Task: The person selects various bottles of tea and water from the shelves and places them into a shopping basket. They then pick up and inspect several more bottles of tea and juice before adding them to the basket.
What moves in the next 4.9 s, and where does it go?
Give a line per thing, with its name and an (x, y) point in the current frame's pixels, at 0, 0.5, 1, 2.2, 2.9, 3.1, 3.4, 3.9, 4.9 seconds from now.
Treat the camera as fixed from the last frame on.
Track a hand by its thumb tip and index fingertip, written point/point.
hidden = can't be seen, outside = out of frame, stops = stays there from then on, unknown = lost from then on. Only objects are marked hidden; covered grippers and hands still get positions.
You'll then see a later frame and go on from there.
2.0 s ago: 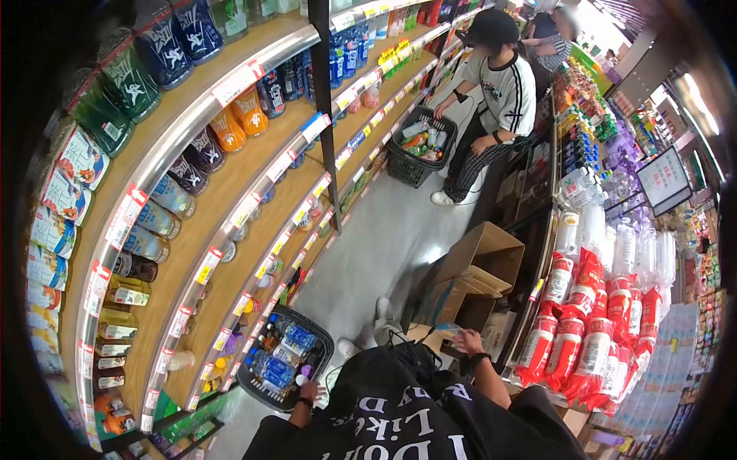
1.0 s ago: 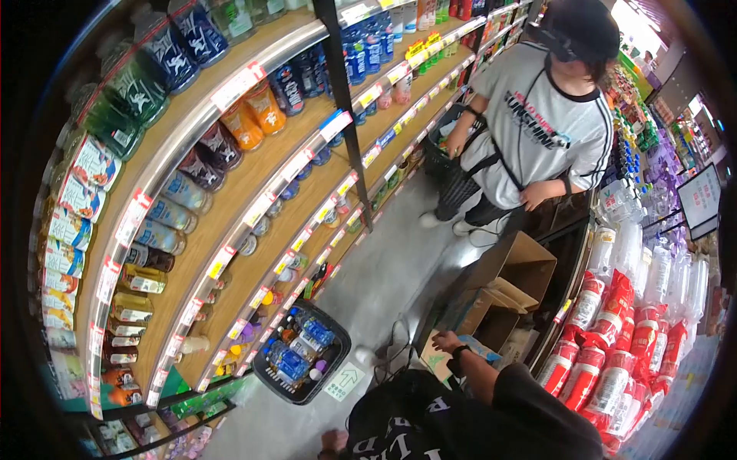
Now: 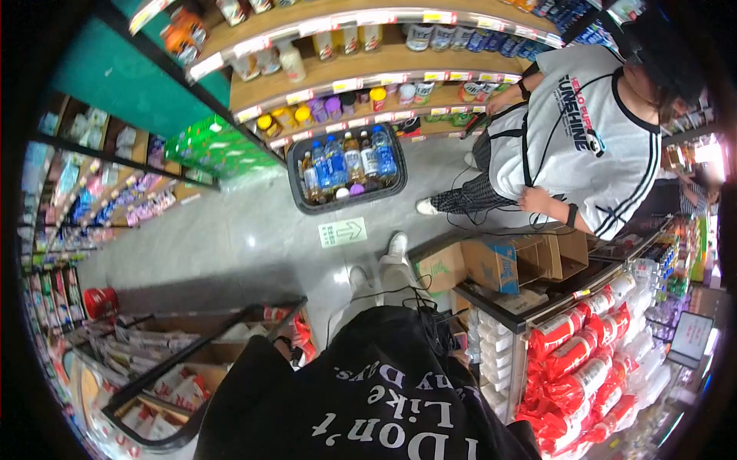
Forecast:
left hand: (299, 316)/(305, 319) (345, 333)/(346, 332) (360, 358)/(360, 358) (372, 315)/(374, 314) (438, 217)/(434, 221) (436, 164)/(435, 167) (482, 109)/(479, 113) (523, 153)/(523, 157) (589, 171)/(587, 173)
right hand: (453, 346)/(449, 346) (479, 320)/(477, 320) (477, 308)/(475, 303) (491, 213)/(491, 213) (544, 167)/(539, 171) (560, 160)/(556, 162) (584, 159)/(580, 161) (604, 191)/(600, 193) (581, 143)/(580, 142)

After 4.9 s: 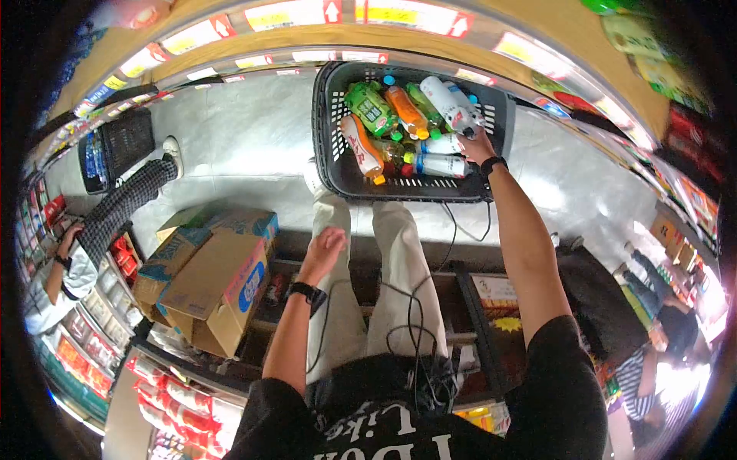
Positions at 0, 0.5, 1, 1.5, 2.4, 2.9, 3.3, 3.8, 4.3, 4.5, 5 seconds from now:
white bottle with red-accented label: (447, 105) (433, 116) (260, 432) hidden hidden hidden hidden hidden hidden hidden hidden
left hand: (340, 235)/(342, 234) (350, 213)/(354, 211) (235, 420)/(288, 349) unknown
right hand: (457, 136)/(468, 129) (455, 134)/(463, 132) (411, 351)/(399, 362) unknown

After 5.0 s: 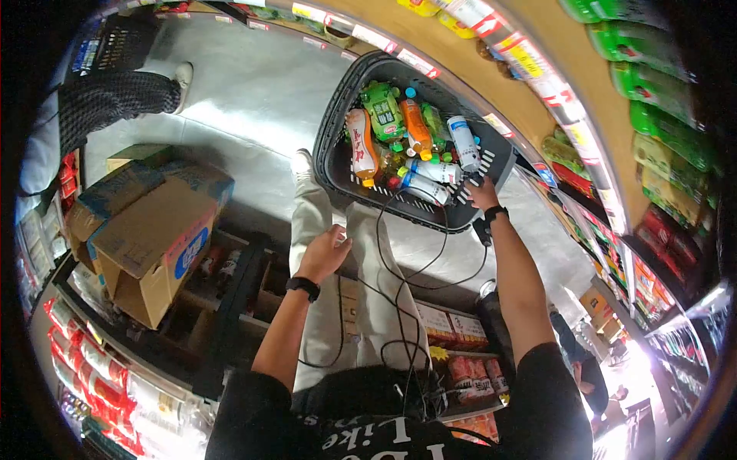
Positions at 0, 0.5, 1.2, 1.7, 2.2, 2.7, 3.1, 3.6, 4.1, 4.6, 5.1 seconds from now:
white bottle with blue band: (463, 143) (462, 143) (439, 220) outside hidden hidden hidden hidden hidden hidden hidden
left hand: (349, 242)/(342, 235) (372, 233)/(360, 218) (357, 242)/(353, 236) (345, 447)/(416, 368) unknown
right hand: (463, 182)/(480, 177) (467, 159)/(480, 164) (452, 243)/(470, 236) unknown

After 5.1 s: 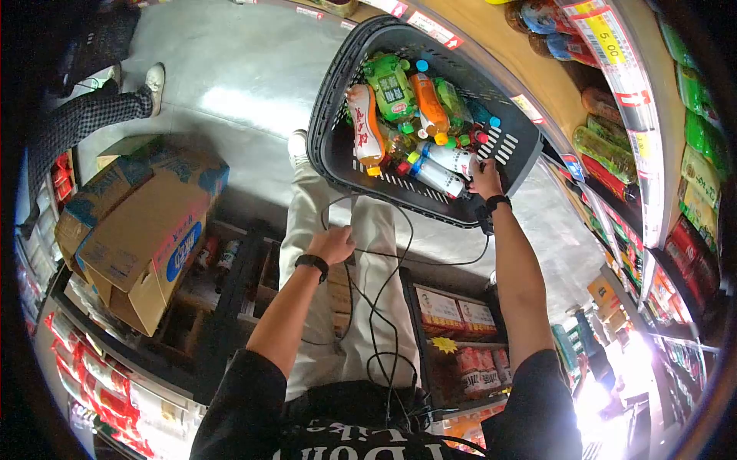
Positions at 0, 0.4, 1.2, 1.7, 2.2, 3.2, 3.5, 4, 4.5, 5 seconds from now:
white bottle with blue band: (454, 160) (472, 173) hidden hidden hidden hidden hidden hidden hidden hidden
right hand: (473, 161)/(480, 163) (484, 187)/(496, 189) unknown

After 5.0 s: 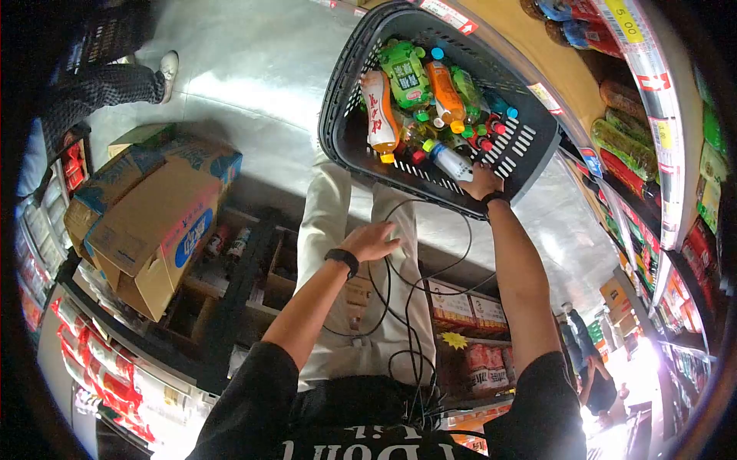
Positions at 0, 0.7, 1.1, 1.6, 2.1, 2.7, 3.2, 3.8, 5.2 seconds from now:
white bottle with blue band: (453, 163) outside hidden hidden hidden hidden hidden hidden hidden
left hand: (399, 243)/(391, 227) (423, 423)/(471, 353) unknown
right hand: (459, 184)/(474, 168) outside unknown

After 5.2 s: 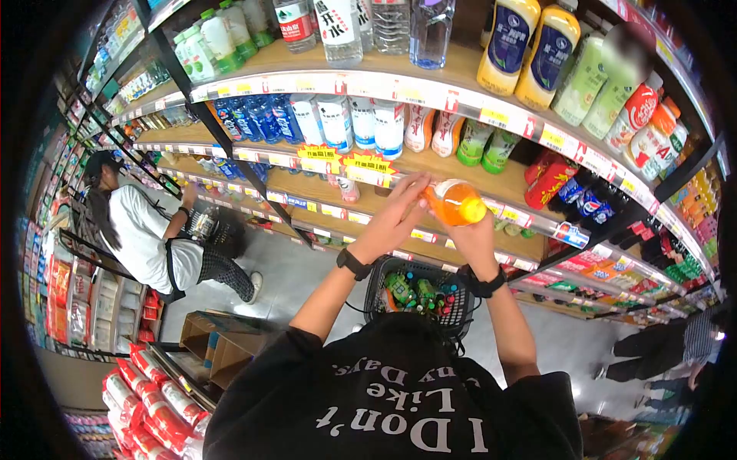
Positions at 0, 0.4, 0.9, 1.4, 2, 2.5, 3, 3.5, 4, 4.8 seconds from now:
orange drink bottle with yellow cap: (454, 202) (427, 144) (427, 127) (416, 132) hidden hidden hidden hidden (415, 136) (415, 136)
orange drink bottle with yellow cap: (389, 301) (389, 301) (389, 301) (389, 301) (389, 301) (387, 302) (388, 298) (409, 308) (437, 310) (453, 208)
left hand: (425, 204)/(429, 182) (428, 162)/(420, 139) (422, 147)/(409, 128) (403, 181)/(397, 166) (370, 314)/(368, 313) (394, 357)/(393, 349) (402, 363)/(397, 349) (405, 378)/(402, 374) (414, 323)/(420, 302) (443, 234)/(445, 199)
right hand: (439, 213)/(446, 189) (422, 159)/(435, 149) (416, 142)/(440, 140) (399, 143)/(433, 134) (412, 289)/(419, 286) (385, 315)/(397, 314) (393, 304)/(405, 302) (416, 318)/(427, 310) (441, 316)/(452, 294) (452, 230)/(454, 204)

